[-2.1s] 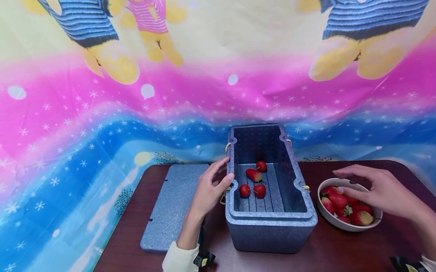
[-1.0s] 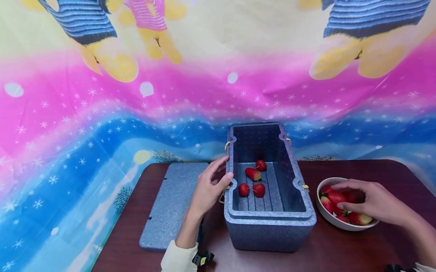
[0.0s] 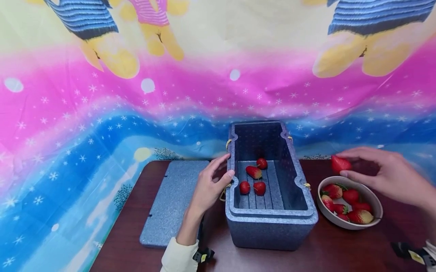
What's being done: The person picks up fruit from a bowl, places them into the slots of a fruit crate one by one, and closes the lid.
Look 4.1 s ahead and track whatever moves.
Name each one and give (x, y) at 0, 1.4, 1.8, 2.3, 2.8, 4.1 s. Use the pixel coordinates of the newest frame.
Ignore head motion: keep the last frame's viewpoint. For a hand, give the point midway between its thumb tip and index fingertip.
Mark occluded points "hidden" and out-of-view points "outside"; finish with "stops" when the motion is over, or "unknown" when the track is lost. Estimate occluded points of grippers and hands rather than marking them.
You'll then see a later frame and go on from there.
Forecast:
plump red strawberry: (341, 164) (263, 140) (250, 152) (245, 162) (245, 169) (245, 169)
right hand: (342, 168) (266, 143) (252, 155) (247, 164) (250, 156) (326, 171)

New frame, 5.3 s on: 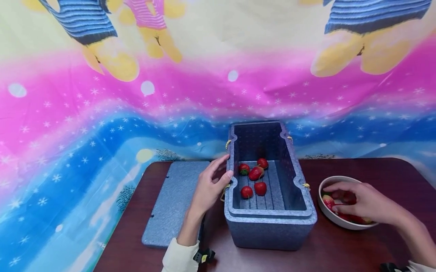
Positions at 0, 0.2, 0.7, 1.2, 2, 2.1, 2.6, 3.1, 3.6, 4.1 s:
strawberry with yellow top and green leaves: (328, 202) (328, 202) (329, 202) (331, 198) (344, 163) (344, 158) (319, 141) (286, 139) (265, 145) (247, 161)
right hand: (332, 201) (332, 207) (331, 208) (335, 200) (350, 167) (350, 162) (324, 144) (288, 142) (266, 147) (249, 163)

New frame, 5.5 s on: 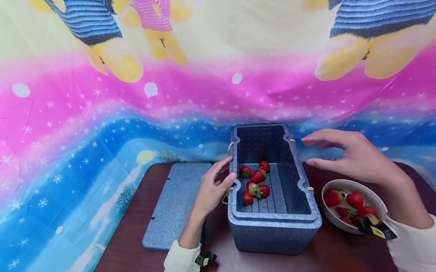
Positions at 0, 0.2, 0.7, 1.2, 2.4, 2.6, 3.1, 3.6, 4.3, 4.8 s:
small leafy red strawberry: (344, 213) (344, 213) (344, 213) (344, 213) (342, 211) (343, 206) (353, 191) (345, 173) (314, 153) (289, 147)
right hand: (308, 155) (322, 164) (337, 181) (347, 205) (344, 213) (346, 209) (358, 195) (349, 179) (318, 158) (293, 151)

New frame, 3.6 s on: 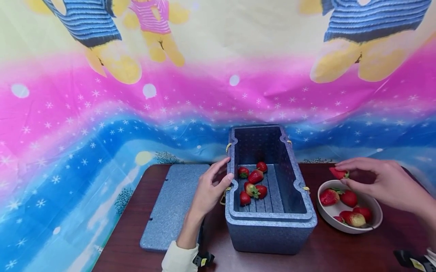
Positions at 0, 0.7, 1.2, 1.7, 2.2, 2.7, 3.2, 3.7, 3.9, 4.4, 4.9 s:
small leafy red strawberry: (339, 173) (309, 153) (285, 147) (268, 149) (251, 155) (242, 161) (243, 168) (243, 178) stops
right hand: (343, 178) (313, 159) (289, 151) (271, 151) (254, 157) (245, 164) (246, 168) (245, 167) (245, 163) (270, 150) (311, 159)

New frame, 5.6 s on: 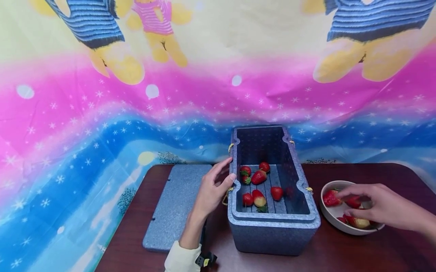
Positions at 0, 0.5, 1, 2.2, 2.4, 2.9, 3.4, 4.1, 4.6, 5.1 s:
small red strawberry: (343, 220) (343, 220) (335, 212) (320, 154) (312, 148) (293, 147) (277, 150) (252, 159) (245, 171) (246, 194)
right hand: (343, 207) (344, 219) (337, 215) (326, 159) (318, 153) (297, 150) (279, 153) (255, 163) (248, 172) (248, 173)

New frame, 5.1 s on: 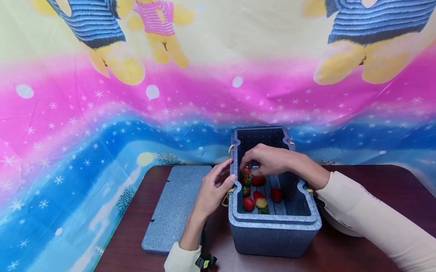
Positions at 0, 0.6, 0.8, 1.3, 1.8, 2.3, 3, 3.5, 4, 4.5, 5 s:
long strawberry with pale yellow end: (355, 221) (355, 221) (355, 221) (355, 221) (355, 221) (355, 221) (353, 221) (340, 216) (346, 203) (342, 181) (331, 165)
right hand: (248, 174) (250, 169) (259, 165) (297, 159) (328, 171) (348, 198) (351, 221) (343, 217) (347, 204) (345, 184) (332, 168)

